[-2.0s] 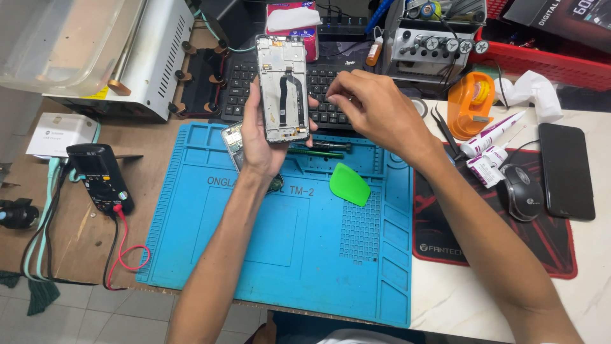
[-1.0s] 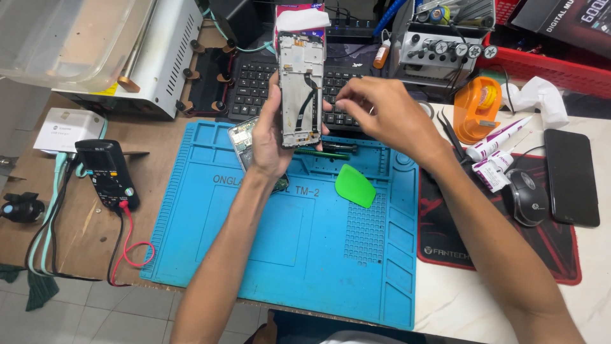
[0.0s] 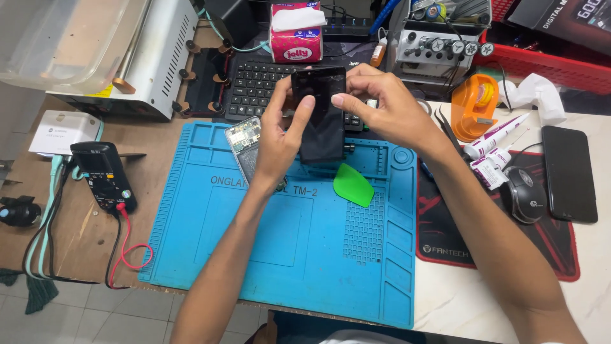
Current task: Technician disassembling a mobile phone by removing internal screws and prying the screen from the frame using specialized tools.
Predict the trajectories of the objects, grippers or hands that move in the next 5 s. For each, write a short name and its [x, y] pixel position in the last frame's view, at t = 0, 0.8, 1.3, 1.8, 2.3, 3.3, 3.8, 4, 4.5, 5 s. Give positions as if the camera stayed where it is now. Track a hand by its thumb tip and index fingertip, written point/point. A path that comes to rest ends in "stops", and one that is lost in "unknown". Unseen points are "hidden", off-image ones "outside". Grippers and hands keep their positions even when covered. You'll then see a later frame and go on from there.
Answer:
cracked black phone screen assembly: [321, 115] [348, 140] [359, 150] [310, 121] [260, 106] [298, 123] [320, 143] [325, 143] [328, 148] [331, 150]
thin metal pry tool with black label: hidden [285, 121] [285, 121] [289, 123] [292, 124] [372, 95] [414, 77] [400, 74] [402, 98] [402, 105]
left hand: [310, 100]/[311, 81] [336, 114]/[336, 96] [349, 124]/[355, 114] [299, 94]/[289, 77] [234, 78]/[228, 70] [282, 89]/[287, 85] [325, 110]/[323, 115] [321, 112]/[322, 110] [298, 99]/[344, 103] [305, 104]/[350, 105]
right hand: [332, 98]/[354, 113] [418, 98]/[415, 102] [414, 111]/[404, 115] [360, 104]/[356, 107] [302, 126]/[310, 117] [374, 98]/[374, 89] [403, 76]/[393, 77] [394, 72]/[371, 75] [353, 107]/[355, 93] [356, 110]/[353, 106]

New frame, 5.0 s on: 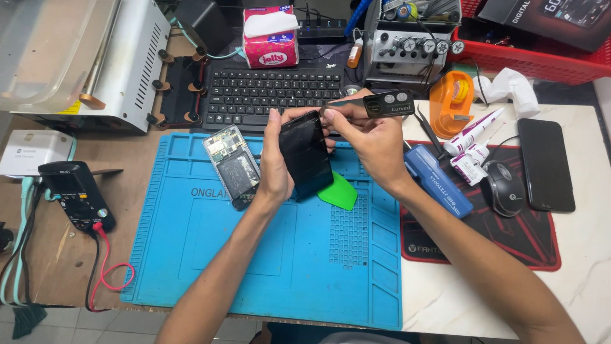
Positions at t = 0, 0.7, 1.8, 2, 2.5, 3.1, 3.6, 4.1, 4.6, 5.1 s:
cracked black phone screen assembly: [305, 156] [304, 155] [301, 153] [301, 153] [304, 158] [299, 154] [301, 155] [301, 156] [296, 159] [296, 168]
thin metal pry tool with black label: [370, 107] [366, 115] [356, 129] [355, 133] [354, 133] [354, 133] [358, 124] [360, 117] [352, 109] [349, 113]
left hand: [274, 111]/[322, 109] [268, 115]/[319, 109] [263, 115]/[307, 111] [265, 117]/[307, 112] [263, 117]/[305, 115] [260, 114]/[306, 113] [261, 113]/[310, 114] [262, 109]/[309, 114] [259, 99]/[308, 113] [266, 105]/[306, 126]
right hand: [328, 114]/[326, 109] [318, 119]/[320, 110] [317, 124]/[321, 121] [314, 127]/[319, 121] [316, 131]/[318, 126] [316, 132]/[319, 129] [317, 127]/[318, 122] [318, 127]/[319, 121] [318, 126]/[319, 109] [312, 135]/[310, 114]

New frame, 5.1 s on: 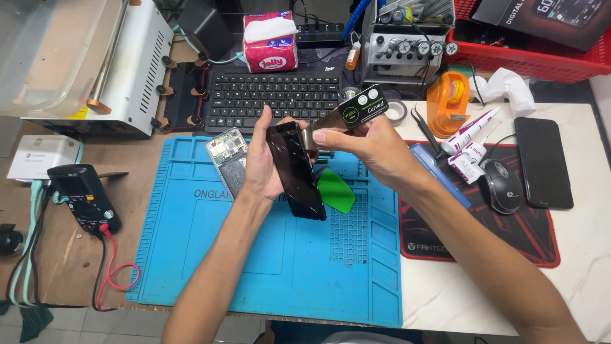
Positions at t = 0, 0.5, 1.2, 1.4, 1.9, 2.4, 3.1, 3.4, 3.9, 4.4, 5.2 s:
cracked black phone screen assembly: [296, 170] [298, 164] [306, 170] [306, 170] [306, 177] [311, 182] [314, 168] [327, 177] [331, 179] [330, 160] [322, 143]
thin metal pry tool with black label: [346, 116] [350, 111] [352, 109] [353, 109] [348, 107] [343, 113] [356, 102] [364, 97] [360, 98] [355, 92] [351, 101]
left hand: [266, 109]/[305, 129] [265, 102]/[305, 125] [273, 110]/[313, 136] [272, 110]/[313, 138] [276, 108]/[320, 143] [285, 112]/[329, 153] [304, 122]/[340, 137] [327, 154]/[343, 138] [326, 154]/[343, 138] [315, 135]/[337, 129] [304, 119]/[343, 129]
right hand: [310, 137]/[308, 117] [316, 127]/[319, 119] [320, 128]/[324, 120] [322, 128]/[326, 119] [330, 127]/[329, 114] [327, 131]/[329, 122] [339, 122]/[338, 116] [349, 118]/[347, 114] [347, 113]/[344, 112] [345, 102]/[342, 105] [342, 108]/[343, 118]

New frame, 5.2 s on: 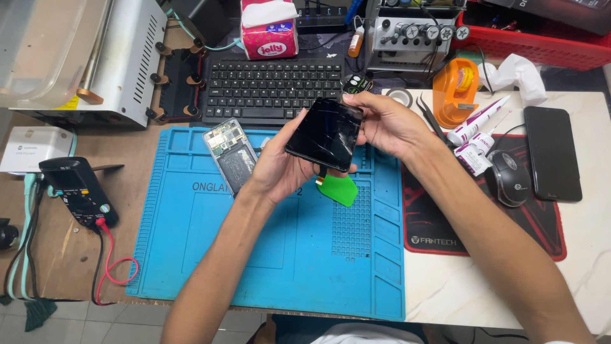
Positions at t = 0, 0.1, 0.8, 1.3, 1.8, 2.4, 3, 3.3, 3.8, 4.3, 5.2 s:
cracked black phone screen assembly: [325, 135] [325, 134] [326, 143] [327, 128] [329, 130] [335, 134] [335, 135] [331, 132] [332, 136] [338, 140] [347, 144]
thin metal pry tool with black label: [354, 90] [354, 89] [360, 83] [360, 79] [361, 84] [363, 84] [360, 81] [361, 79] [358, 88] [358, 89] [362, 99]
left hand: [306, 110]/[346, 120] [305, 109]/[347, 119] [306, 117]/[325, 109] [344, 150]/[314, 98] [339, 150]/[318, 99] [345, 154]/[325, 101] [347, 150]/[320, 103] [348, 144]/[312, 100] [353, 145]/[310, 102] [356, 150]/[318, 107] [356, 156]/[336, 110]
right hand: [344, 98]/[346, 108] [345, 97]/[346, 108] [352, 93]/[351, 96] [342, 97]/[346, 91] [338, 101]/[343, 94] [342, 105]/[346, 97] [341, 101]/[345, 96] [343, 93]/[349, 89] [342, 98]/[342, 86] [339, 100]/[340, 96] [350, 107]/[354, 110]

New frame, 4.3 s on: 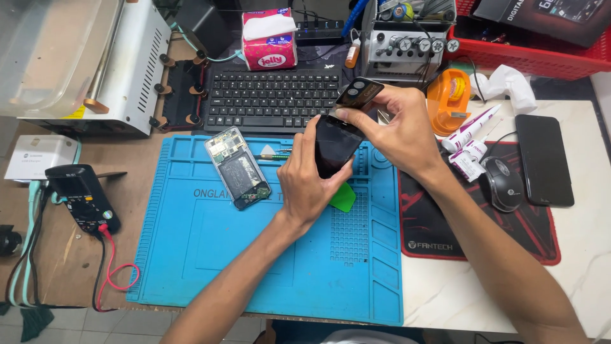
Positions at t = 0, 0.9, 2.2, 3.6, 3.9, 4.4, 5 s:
cracked black phone screen assembly: [336, 147] [345, 151] [343, 146] [349, 154] [352, 158] [352, 161] [307, 112]
thin metal pry tool with black label: [354, 99] [358, 108] [355, 98] [361, 102] [359, 112] [356, 116] [367, 78]
left hand: [353, 157]/[316, 116] [354, 163]/[334, 119] [348, 157]/[333, 107] [357, 171]/[342, 123] [357, 173]/[345, 128] [356, 178]/[336, 133] [287, 116]/[245, 69]
right hand: [336, 110]/[337, 106] [347, 116]/[351, 119] [345, 114]/[341, 105] [354, 119]/[350, 111] [356, 126]/[351, 119] [357, 130]/[350, 124] [357, 92]/[356, 85]

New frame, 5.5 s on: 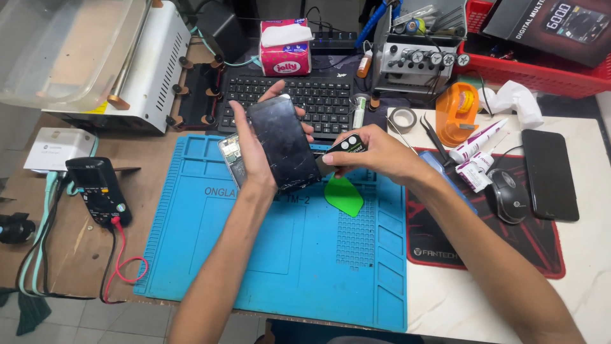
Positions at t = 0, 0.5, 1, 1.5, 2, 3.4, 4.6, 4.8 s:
left hand: [227, 104]/[280, 83] [223, 103]/[266, 82] [232, 101]/[278, 86] [216, 118]/[252, 91] [219, 115]/[255, 92] [235, 107]/[280, 91] [226, 110]/[267, 91] [231, 110]/[274, 92]
right hand: [324, 161]/[328, 160] [318, 147]/[319, 146] [316, 150]/[317, 149] [318, 140]/[316, 142] [322, 138]/[321, 139] [320, 145]/[317, 147] stops

